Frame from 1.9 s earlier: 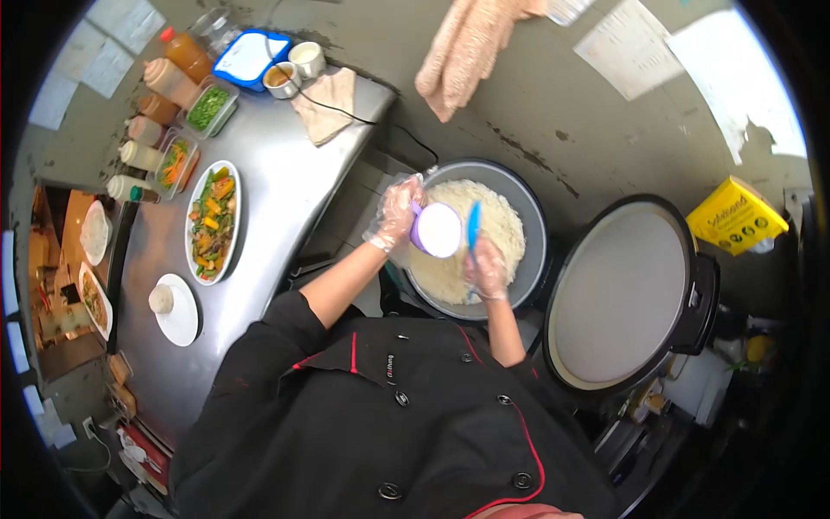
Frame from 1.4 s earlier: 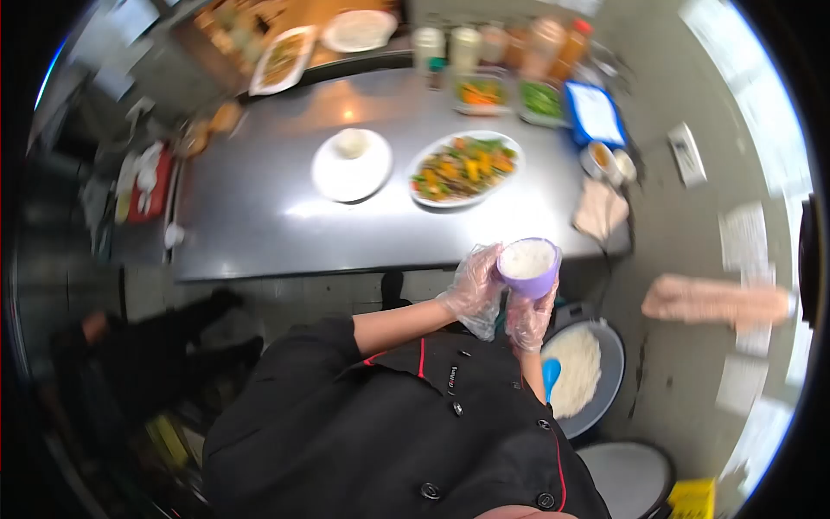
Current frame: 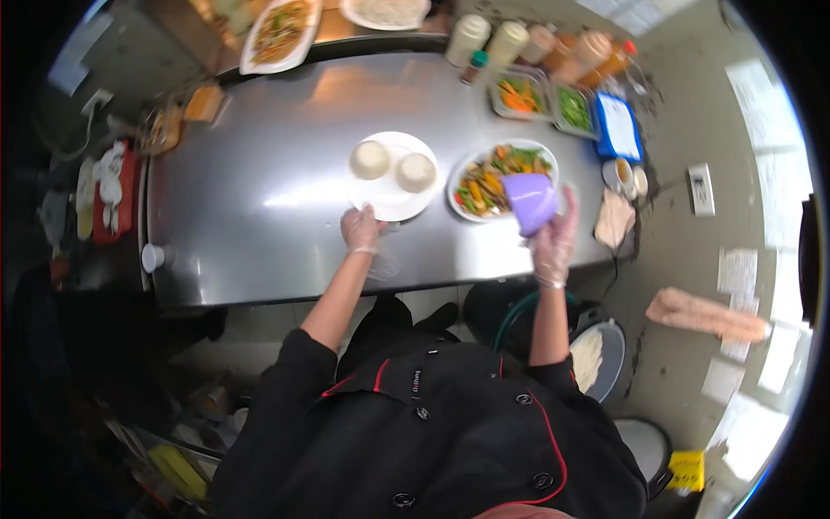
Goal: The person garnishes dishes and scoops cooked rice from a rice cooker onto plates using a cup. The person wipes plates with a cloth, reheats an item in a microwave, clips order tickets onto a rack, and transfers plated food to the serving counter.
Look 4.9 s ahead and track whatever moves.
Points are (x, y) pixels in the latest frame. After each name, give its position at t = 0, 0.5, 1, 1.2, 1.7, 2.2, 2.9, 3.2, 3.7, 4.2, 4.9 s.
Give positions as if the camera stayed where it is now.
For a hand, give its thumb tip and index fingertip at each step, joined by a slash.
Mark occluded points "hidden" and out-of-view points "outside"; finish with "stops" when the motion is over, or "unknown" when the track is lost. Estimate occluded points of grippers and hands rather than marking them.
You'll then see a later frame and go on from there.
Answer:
purple plastic cup: (530, 201) (590, 364) (549, 354) (592, 383) (573, 371) (568, 336) (572, 374) (609, 378) (620, 367) (620, 383) (619, 388)
blue rice paddle: (566, 371) (566, 371) (566, 371) (566, 371) (566, 371) (566, 371) (566, 371) (566, 371) (553, 365) (622, 397) (601, 407)
round white plate with rice mounds: (392, 176) (413, 177) stops
left hand: (370, 203)/(370, 205) (478, 284)/(469, 276) (522, 316)/(516, 311) (531, 308)/(524, 303) (545, 274)/(537, 269) (544, 268)/(540, 266) (589, 363)/(585, 359) (606, 387)/(607, 379) (630, 354)/(625, 350) (642, 368)/(628, 368) (641, 369)/(629, 369)
right hand: (542, 220)/(560, 193) (597, 373)/(601, 368) (562, 359)/(566, 345) (592, 387)/(594, 387) (569, 376)/(572, 383) (565, 343)/(575, 343) (568, 382)/(565, 380) (589, 373)/(589, 364) (552, 374)/(557, 355) (616, 406)/(633, 398) (610, 410)/(608, 403)

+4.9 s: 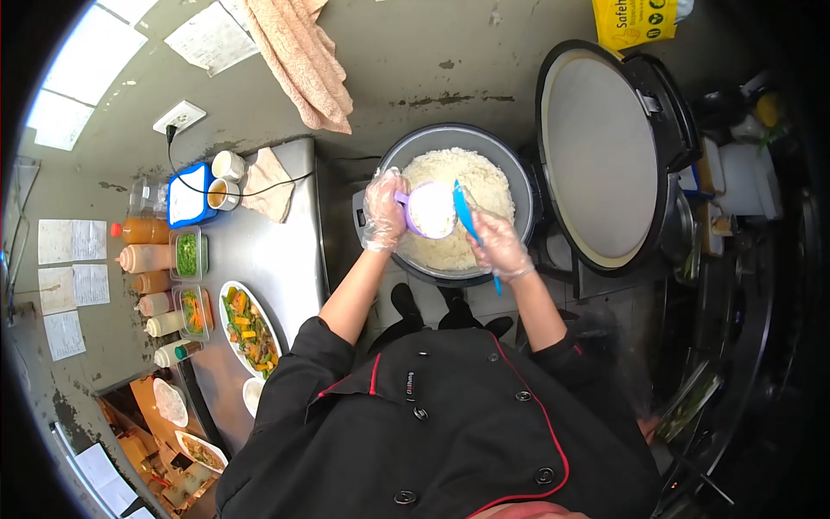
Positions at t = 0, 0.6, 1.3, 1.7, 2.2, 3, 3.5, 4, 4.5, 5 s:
purple plastic cup: (431, 210) (431, 227) (431, 228) (423, 227) (418, 233) (330, 323) (292, 377) (280, 369) hidden hidden
blue rice paddle: (471, 226) (453, 221) (446, 223) (433, 237) (427, 227) (440, 236) stops
round white plate with rice mounds: (254, 396) (254, 396) (254, 396) (254, 396) (254, 396) (254, 396) (254, 396) (269, 409) stops
left hand: (396, 174)/(399, 196) (409, 186)/(411, 205) (406, 189)/(409, 206) (385, 194)/(390, 210) (365, 220)/(371, 236) (332, 402)/(319, 402) (319, 450)/(322, 446) (297, 425)/(299, 422) stops
right hand: (473, 218)/(462, 218) (460, 240)/(452, 214) (447, 238)/(448, 212) (442, 249)/(434, 226) (426, 216)/(414, 212) (328, 400)/(304, 368) (283, 407)/(263, 422) (271, 409)/(266, 408) (303, 315)/(296, 300) (246, 406)/(245, 394)

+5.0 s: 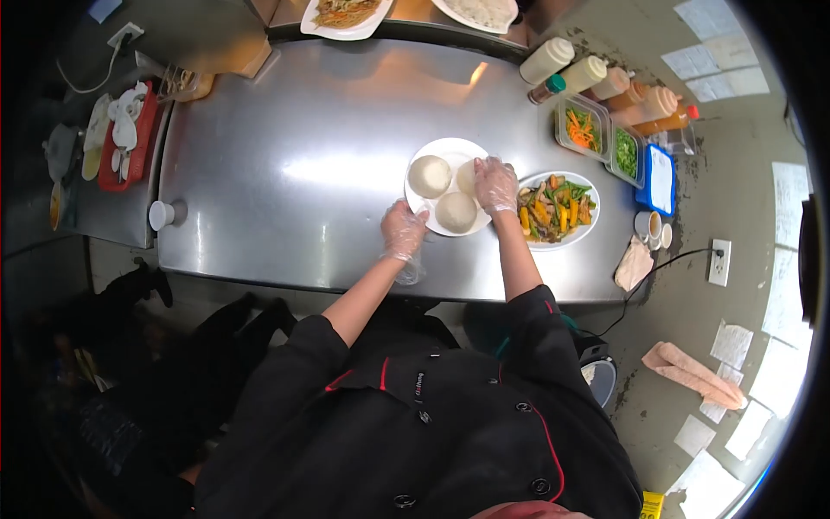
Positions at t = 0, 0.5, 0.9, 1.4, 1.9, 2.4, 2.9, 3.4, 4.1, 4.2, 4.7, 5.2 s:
round white plate with rice mounds: (450, 187) (450, 185) (443, 175) (396, 140) (403, 142) (408, 177) (417, 116) outside outside stops
oval platter of stir-fried vegetables: (555, 210) (555, 210) (555, 210) (555, 210) (555, 210) (555, 210) (555, 210) (555, 210) (555, 210) (555, 210) (545, 209) (497, 211)
rice cooker lid: (599, 487) (599, 487) (599, 487) (585, 484) (582, 408) (580, 401) stops
left hand: (425, 214)/(415, 211) (425, 210)/(417, 207) (410, 190)/(393, 180) (385, 188)/(371, 181) (394, 190)/(377, 179) (370, 195)/(363, 183) (310, 169)/(319, 174) (239, 199)/(257, 204) (245, 188)/(262, 191) (267, 188)/(281, 192) (455, 228)/(457, 238) (435, 242)/(440, 237)
right hand: (478, 162)/(489, 164) (546, 159)/(551, 151) (720, 468)/(727, 470) outside (601, 394)/(615, 382) (496, 222)/(477, 213) (476, 109)/(457, 104) outside outside (531, 48)/(513, 41) (610, 199)/(602, 197) (553, 242)/(530, 236)

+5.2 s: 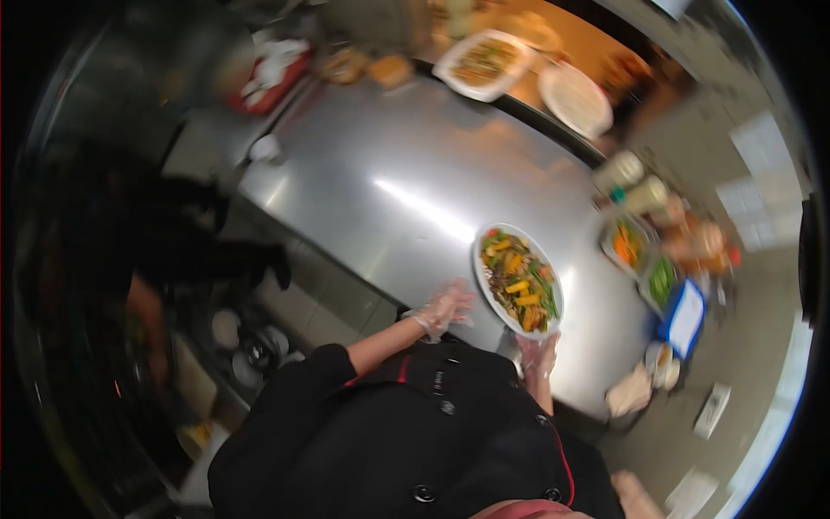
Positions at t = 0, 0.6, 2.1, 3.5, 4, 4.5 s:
oval platter of stir-fried vegetables: (517, 280) (525, 252) (500, 241) stops
left hand: (455, 278)/(463, 282) (369, 383)/(382, 369) (285, 397)/(288, 394) unknown
right hand: (555, 329)/(539, 319) (505, 283)/(490, 273) (264, 314)/(255, 298) unknown

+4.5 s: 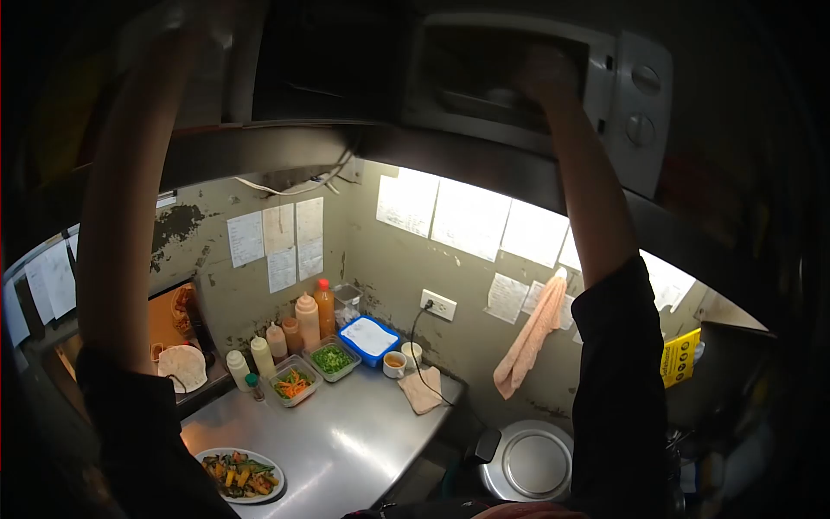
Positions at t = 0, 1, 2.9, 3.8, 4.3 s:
microwave door: hidden (287, 81) hidden (390, 46) (415, 44)

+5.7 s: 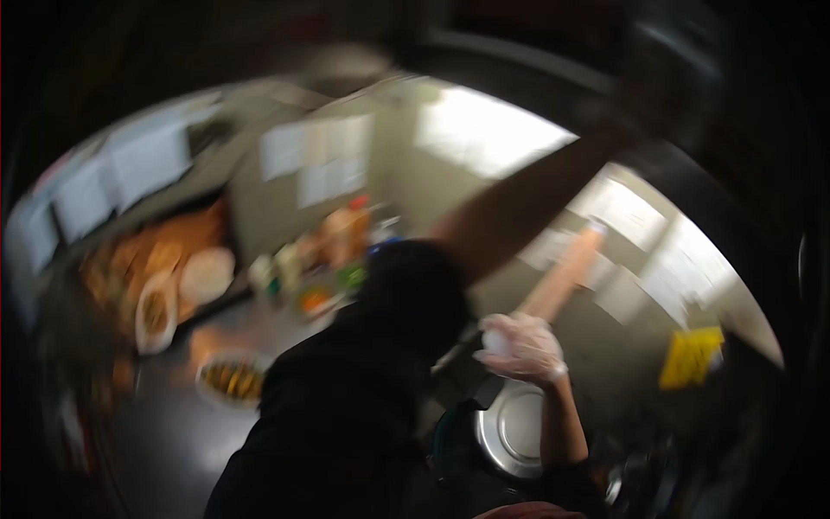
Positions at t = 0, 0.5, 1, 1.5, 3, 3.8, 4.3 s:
small white cup: (498, 343) (357, 439) (200, 509) hidden hidden hidden hidden
left hand: (679, 125)/(677, 106) (306, 443)/(300, 435) outside outside outside outside outside
right hand: (483, 356)/(492, 328) (360, 452)/(344, 437) outside/(196, 511) unknown

